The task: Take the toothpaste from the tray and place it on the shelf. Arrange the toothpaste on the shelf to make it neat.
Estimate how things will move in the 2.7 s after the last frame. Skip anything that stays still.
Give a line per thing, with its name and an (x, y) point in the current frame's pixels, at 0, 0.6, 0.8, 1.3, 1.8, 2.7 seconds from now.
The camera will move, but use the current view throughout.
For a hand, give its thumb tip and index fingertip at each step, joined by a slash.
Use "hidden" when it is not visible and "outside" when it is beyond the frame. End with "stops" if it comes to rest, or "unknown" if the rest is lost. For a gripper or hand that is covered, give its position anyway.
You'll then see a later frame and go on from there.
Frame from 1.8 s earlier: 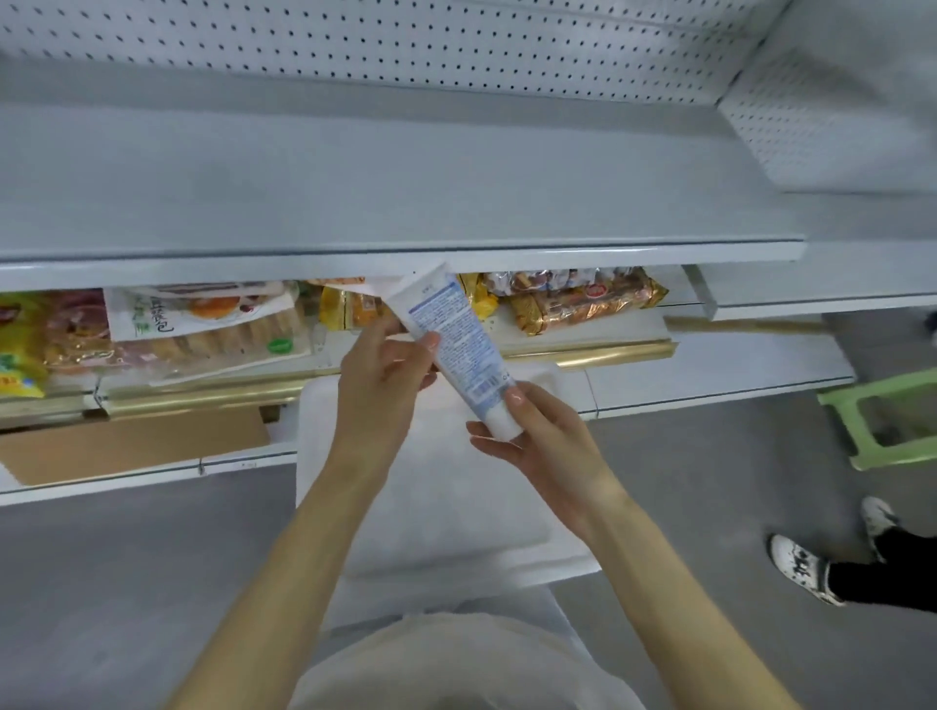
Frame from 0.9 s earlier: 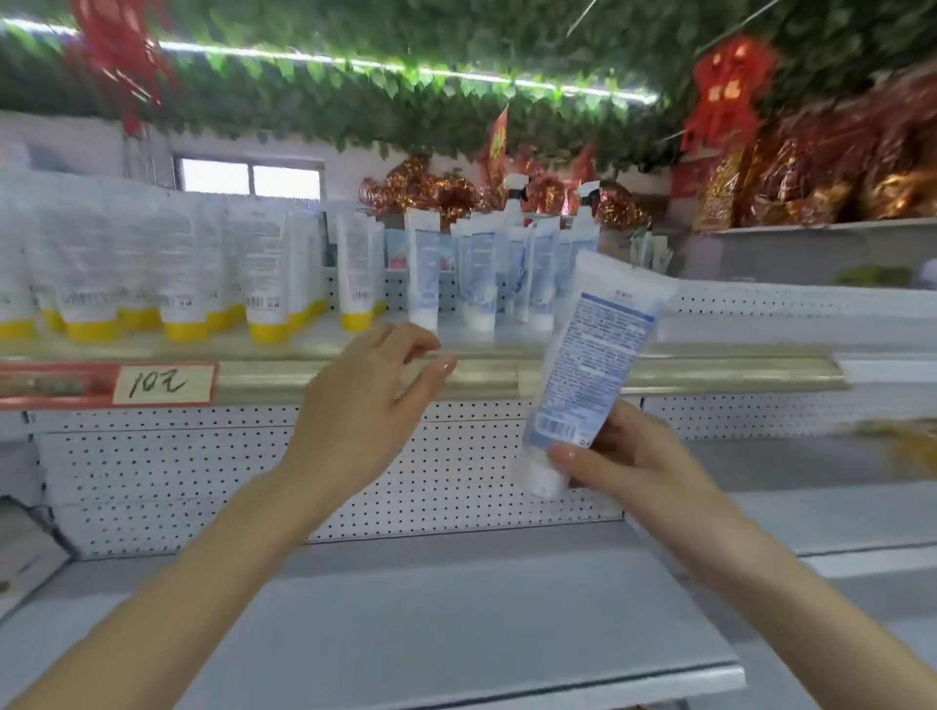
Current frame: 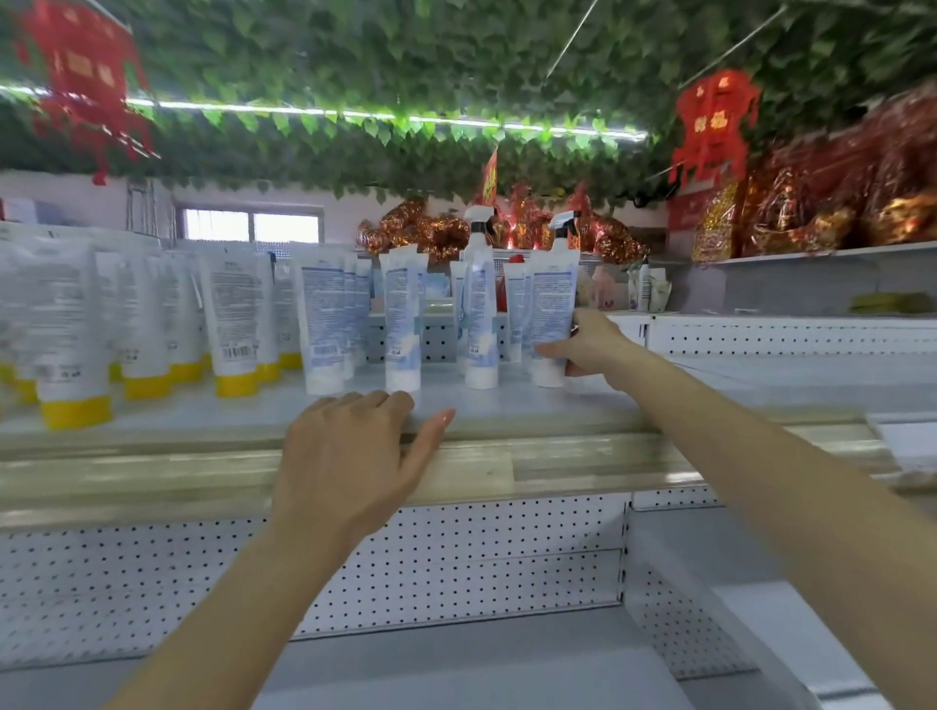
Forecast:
blue and white tube: (552, 318) (552, 316) (552, 316) (551, 319) (552, 317) (472, 332)
left hand: (446, 403)/(404, 440) (445, 403)/(406, 434) (445, 404)/(407, 435) (445, 406)/(408, 432) (444, 407)/(404, 436) outside
right hand: (533, 347)/(545, 329) (534, 347)/(543, 333) (536, 348)/(542, 334) (536, 347)/(544, 339) (535, 343)/(545, 349) (297, 114)/(351, 134)

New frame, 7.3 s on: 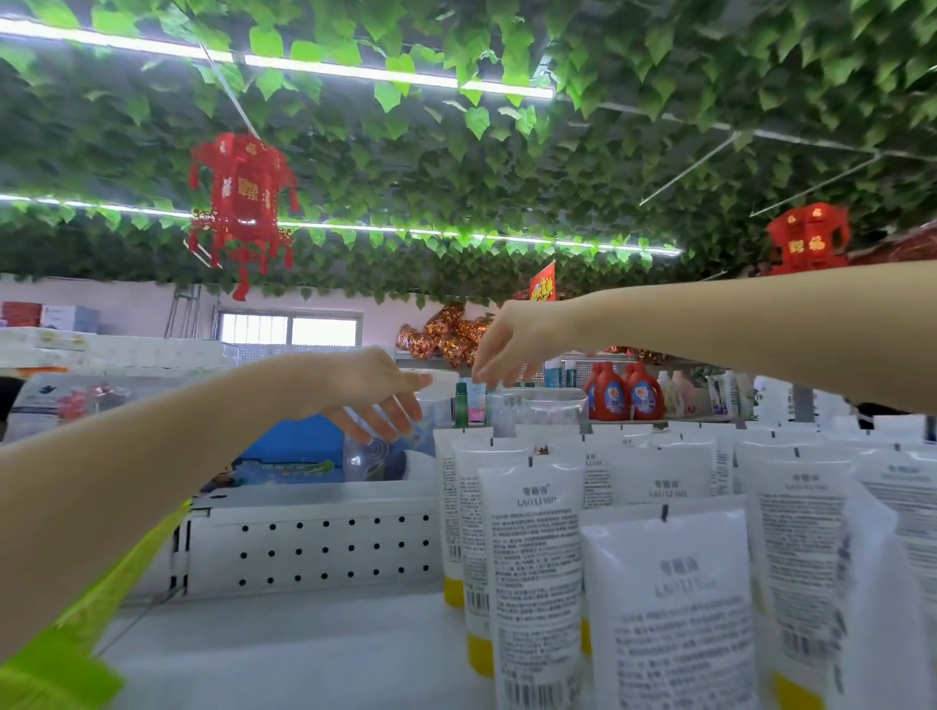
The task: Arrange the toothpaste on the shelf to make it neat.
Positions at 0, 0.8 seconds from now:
left hand: (431, 375)/(415, 421) (436, 388)/(417, 440)
right hand: (469, 393)/(477, 400) (457, 420)/(463, 428)

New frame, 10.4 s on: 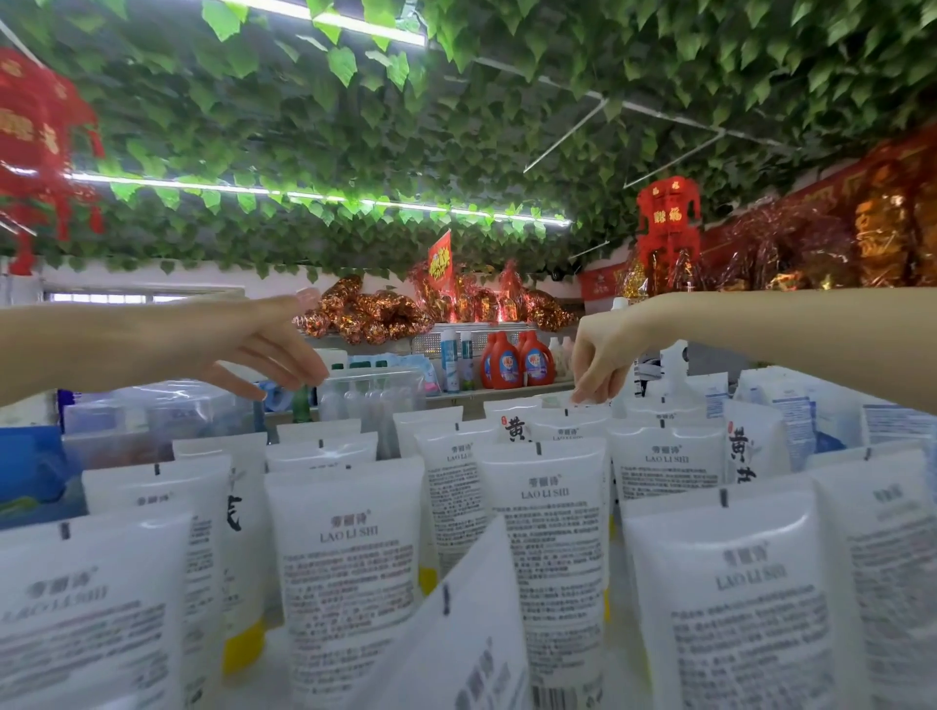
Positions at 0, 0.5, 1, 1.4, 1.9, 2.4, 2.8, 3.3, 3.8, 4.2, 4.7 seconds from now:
white tube with yellow cap: (176, 549) (176, 549) (176, 549) (176, 549) (176, 549) (176, 549) (176, 549) (176, 549) (110, 565) (135, 542) (230, 501)
white tube with yellow cap: (348, 578) (348, 578) (348, 578) (348, 578) (348, 578) (348, 578) (348, 578) (348, 578) (411, 597) (410, 581) (425, 575)
white tube with yellow cap: hidden (213, 474) (227, 464) (234, 465) (224, 468) (192, 471) (212, 469) (128, 485) hidden hidden hidden
white tube with yellow cap: hidden (341, 495) (357, 490) (360, 484) (352, 502) (330, 507) (303, 509) (169, 549) stops

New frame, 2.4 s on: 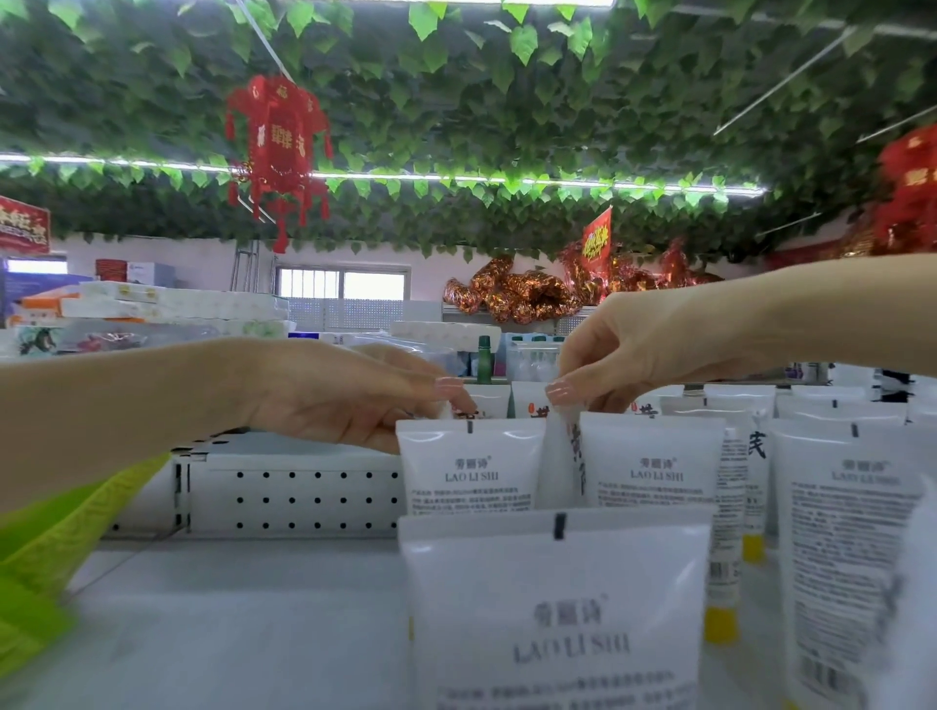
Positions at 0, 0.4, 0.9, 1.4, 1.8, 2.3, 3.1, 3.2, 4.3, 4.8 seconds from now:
white tube with yellow cap: (471, 476) (471, 476) (471, 476) (464, 462) (480, 448) (495, 436) (483, 418) (457, 588) stops
white tube with yellow cap: (651, 483) (651, 483) (651, 483) (667, 552) (635, 542) (626, 544) (623, 530) (625, 529) hidden hidden
white tube with yellow cap: (442, 410) (477, 408) (456, 406) hidden hidden hidden hidden hidden hidden hidden
white tube with yellow cap: (564, 458) (559, 453) (580, 448) (580, 448) (580, 448) (580, 448) hidden hidden hidden hidden
left hand: (467, 428)/(463, 444) (472, 416)/(466, 444) (470, 297)/(471, 328) (525, 428)/(516, 469) (565, 445)/(565, 546) (490, 435)/(495, 448) (538, 422)/(517, 459) unknown
right hand: (552, 397)/(561, 420) (561, 405)/(575, 409) (554, 317)/(582, 349) (641, 419)/(620, 457) (678, 454)/(613, 460) (637, 451)/(605, 452) (618, 435)/(620, 446) unknown

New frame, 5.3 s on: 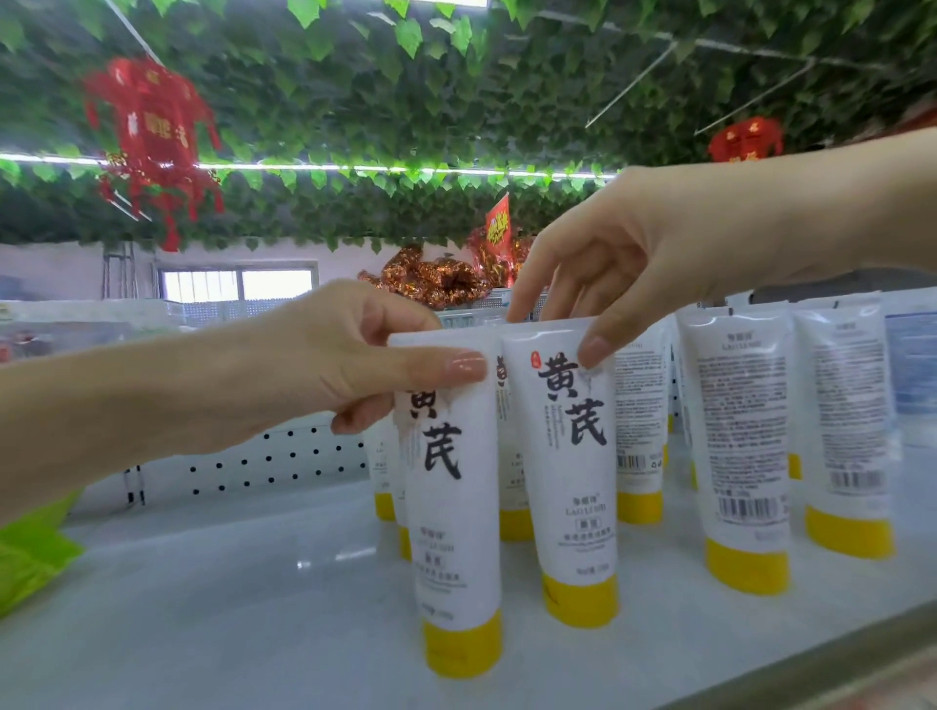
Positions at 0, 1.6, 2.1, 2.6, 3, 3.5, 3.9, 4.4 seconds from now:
white tube with yellow cap: (451, 498) (420, 496) (414, 498) (398, 485) stops
white tube with yellow cap: (568, 468) hidden (586, 479) stops
white tube with yellow cap: (742, 447) (742, 447) (742, 447) (742, 447) (742, 447) (719, 440) (732, 440) (729, 439)
white tube with yellow cap: (846, 425) (846, 425) (846, 425) (846, 425) (846, 425) (845, 423) (867, 427) (859, 424)
left hand: (522, 389)/(461, 414) (444, 372)/(409, 419) (521, 342)/(488, 328) outside/(884, 297) (890, 446)/(694, 374) (799, 474)/(699, 436) (768, 476)/(721, 449) (752, 470)/(715, 441)

